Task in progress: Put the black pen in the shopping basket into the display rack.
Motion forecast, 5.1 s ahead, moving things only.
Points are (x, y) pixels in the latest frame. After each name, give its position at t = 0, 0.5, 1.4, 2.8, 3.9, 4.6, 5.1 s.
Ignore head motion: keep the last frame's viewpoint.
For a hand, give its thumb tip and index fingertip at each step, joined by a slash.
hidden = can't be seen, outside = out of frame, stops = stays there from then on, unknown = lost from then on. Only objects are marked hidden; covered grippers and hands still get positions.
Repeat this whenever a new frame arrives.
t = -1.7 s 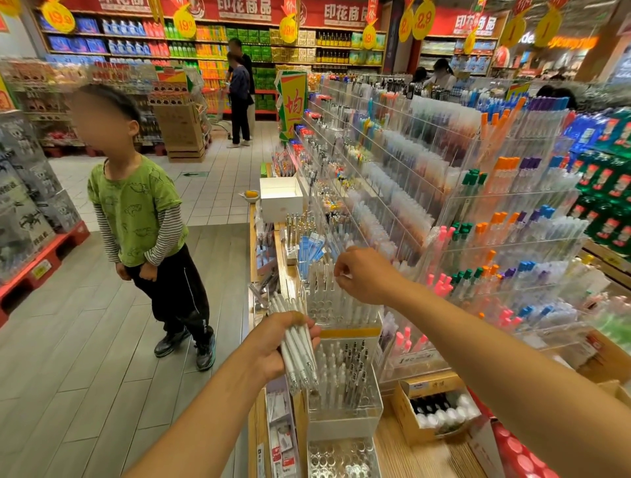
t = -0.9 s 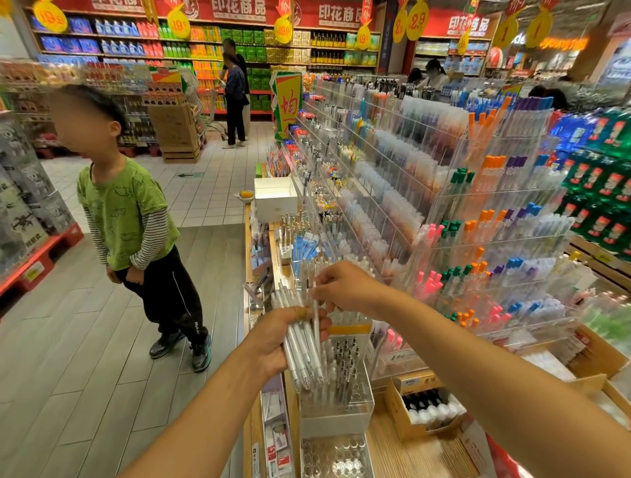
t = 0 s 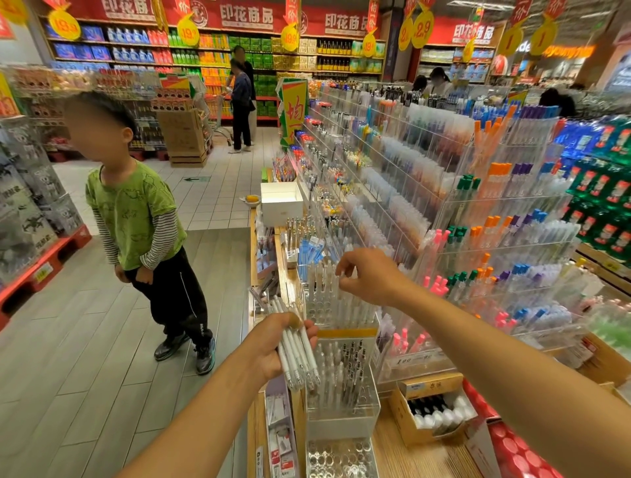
bunch of white pens: (295, 349) (299, 345) (298, 329) (295, 345) (301, 340) (287, 345) (290, 342)
white pen: hidden hidden (323, 305) (324, 276) hidden hidden hidden
white pen: hidden hidden hidden hidden (316, 330) (325, 277) (327, 274)
left hand: (308, 329)/(317, 329) (317, 328)/(328, 326) (316, 303)/(323, 299) (312, 326)/(316, 318) (320, 316)/(332, 317) (299, 324)/(298, 322) (305, 317)/(308, 318)
right hand: (338, 277)/(336, 273) (337, 284)/(333, 274) (324, 267)/(323, 269) (331, 247)/(329, 249) (304, 292)/(310, 295) (329, 253)/(330, 253) (330, 252)/(331, 251)

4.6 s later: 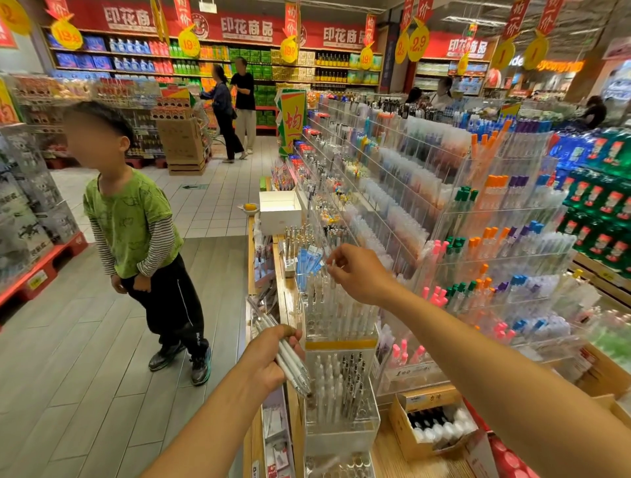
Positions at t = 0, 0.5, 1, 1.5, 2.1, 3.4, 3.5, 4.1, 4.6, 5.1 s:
bunch of white pens: (286, 357) (289, 354) (293, 360) (308, 377) (374, 430) (375, 471) (376, 469) (361, 453) (332, 414) (297, 375)
white pen: (324, 288) (326, 285) (328, 304) hidden hidden hidden hidden hidden hidden hidden
white pen: hidden hidden hidden hidden hidden hidden hidden (414, 461) (411, 388) (358, 279)
left hand: (299, 335)/(298, 334) (304, 328)/(307, 330) (308, 335)/(314, 332) (327, 352)/(330, 343) (402, 417)/(405, 406) (397, 454)/(401, 444) (401, 454)/(403, 444) (389, 438)/(392, 427) (359, 396)/(364, 385) (321, 356)/(330, 356)
right hand: (329, 263)/(330, 264) (330, 263)/(331, 262) (329, 285)/(327, 284) (336, 287)/(335, 275) (418, 405)/(419, 403) outside (407, 477)/(401, 469) outside/(417, 452) (406, 378)/(393, 377) (353, 261)/(343, 270)

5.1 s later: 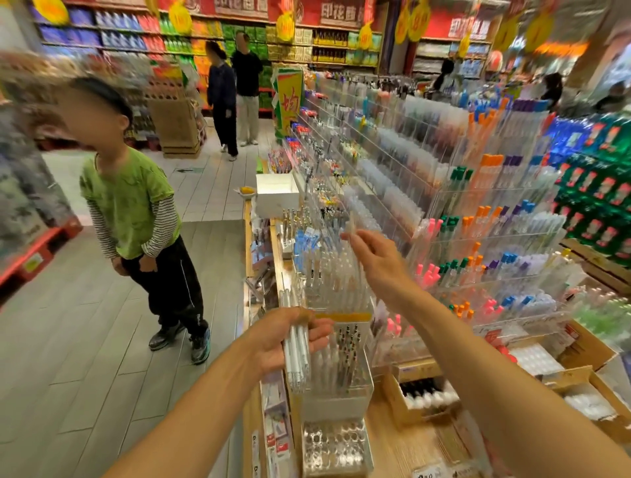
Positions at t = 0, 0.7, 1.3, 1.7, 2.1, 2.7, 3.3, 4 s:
bunch of white pens: (296, 342) (285, 341) (295, 335) (292, 327) (276, 333) (279, 332) (286, 320) (281, 333)
white pen: (355, 251) (330, 273) hidden hidden hidden hidden hidden hidden
white pen: hidden hidden hidden (308, 315) (316, 269) (312, 274) hidden hidden
white pen: hidden hidden hidden hidden hidden hidden (299, 297) (314, 260)
left hand: (318, 324)/(327, 324) (305, 318)/(311, 316) (317, 313)/(325, 312) (318, 303)/(329, 305) (291, 307)/(300, 314) (297, 302)/(304, 306) (304, 281)/(320, 288) (292, 310)/(299, 311)
right hand: (350, 233)/(340, 243) (330, 255)/(330, 254) (321, 265)/(320, 257) (301, 270)/(304, 273) (330, 229)/(326, 232) (316, 253)/(314, 255) (300, 257)/(288, 251) (316, 235)/(315, 240)

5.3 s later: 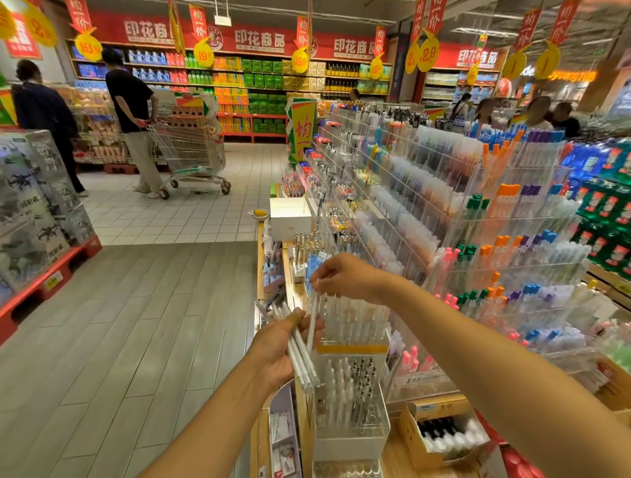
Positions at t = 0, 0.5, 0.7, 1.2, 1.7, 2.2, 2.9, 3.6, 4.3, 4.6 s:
bunch of white pens: (300, 352) (287, 369) (286, 366) (288, 357) (290, 362) (291, 366) (304, 356) (291, 303) (315, 315) (315, 322)
white pen: (313, 321) (322, 290) (320, 301) hidden hidden hidden hidden hidden hidden hidden
white pen: hidden hidden hidden (300, 343) (325, 291) (326, 316) hidden hidden hidden hidden
white pen: hidden hidden hidden hidden hidden hidden (304, 337) (326, 297) (326, 313) (325, 316)
left hand: (306, 313)/(318, 318) (295, 347)/(304, 347) (301, 340)/(310, 339) (308, 316)/(317, 318) (292, 328)/(297, 339) (297, 327)/(301, 332) (317, 323)/(320, 314) (286, 284)/(294, 277) (317, 299)/(320, 295) (321, 305)/(320, 301)
right hand: (314, 284)/(312, 286) (331, 260)/(326, 268) (327, 278)/(322, 281) (300, 297)/(302, 295) (330, 263)/(327, 267) (331, 297)/(328, 297) (301, 303)/(301, 302) (330, 273)/(328, 276) (322, 295)/(318, 291) (322, 297)/(320, 292)

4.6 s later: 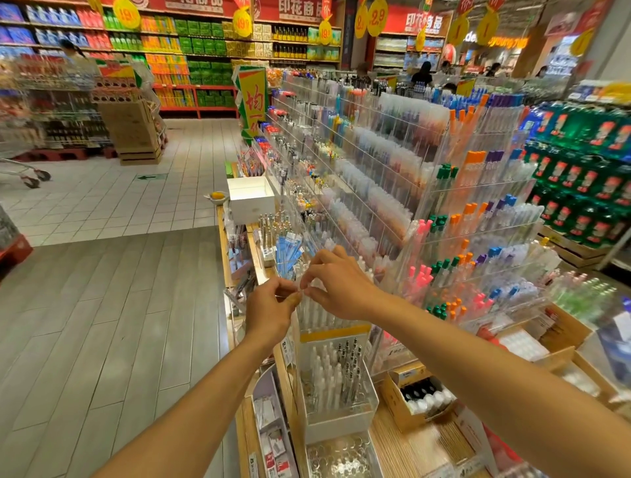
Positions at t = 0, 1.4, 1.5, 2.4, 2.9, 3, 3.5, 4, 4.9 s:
left hand: (300, 293)/(300, 290) (513, 429)/(519, 436) (560, 466)/(565, 475) outside outside outside outside outside outside
right hand: (302, 285)/(299, 280) outside/(625, 463) outside outside outside outside outside outside outside

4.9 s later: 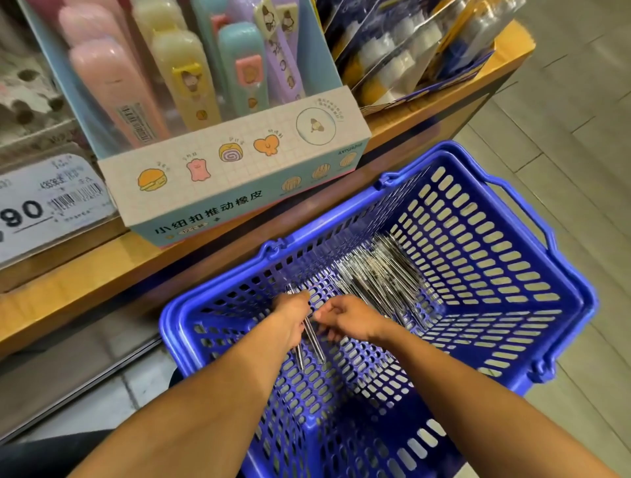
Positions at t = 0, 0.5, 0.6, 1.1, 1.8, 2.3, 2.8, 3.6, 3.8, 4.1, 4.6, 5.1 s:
bunch of black pens: (302, 333) (308, 340) (304, 340) (300, 339) (301, 337) (305, 336) (306, 334) (307, 335) (308, 335) (313, 336) stops
black pen: hidden (330, 304) (323, 326) hidden hidden hidden hidden hidden hidden hidden hidden hidden
black pen: hidden hidden hidden hidden (346, 292) (324, 325) hidden hidden hidden hidden hidden hidden
left hand: (306, 292)/(302, 295) (306, 300)/(308, 301) (315, 291)/(312, 300) (308, 287)/(306, 299) (310, 294)/(314, 297) (326, 286)/(318, 300) (319, 296)/(321, 300) (323, 303)/(322, 305) (318, 301)/(319, 304) (318, 303)/(320, 304) (322, 302)/(321, 304) (323, 303)/(320, 303)
right hand: (315, 318)/(320, 321) (339, 318)/(342, 314) (322, 322)/(322, 324) (358, 315)/(357, 302) (356, 309)/(356, 299) (326, 327)/(323, 321) (365, 308)/(363, 293) (330, 319)/(329, 323) (348, 313)/(353, 303) (360, 309)/(361, 281) (336, 310)/(345, 317) (352, 301)/(352, 297)

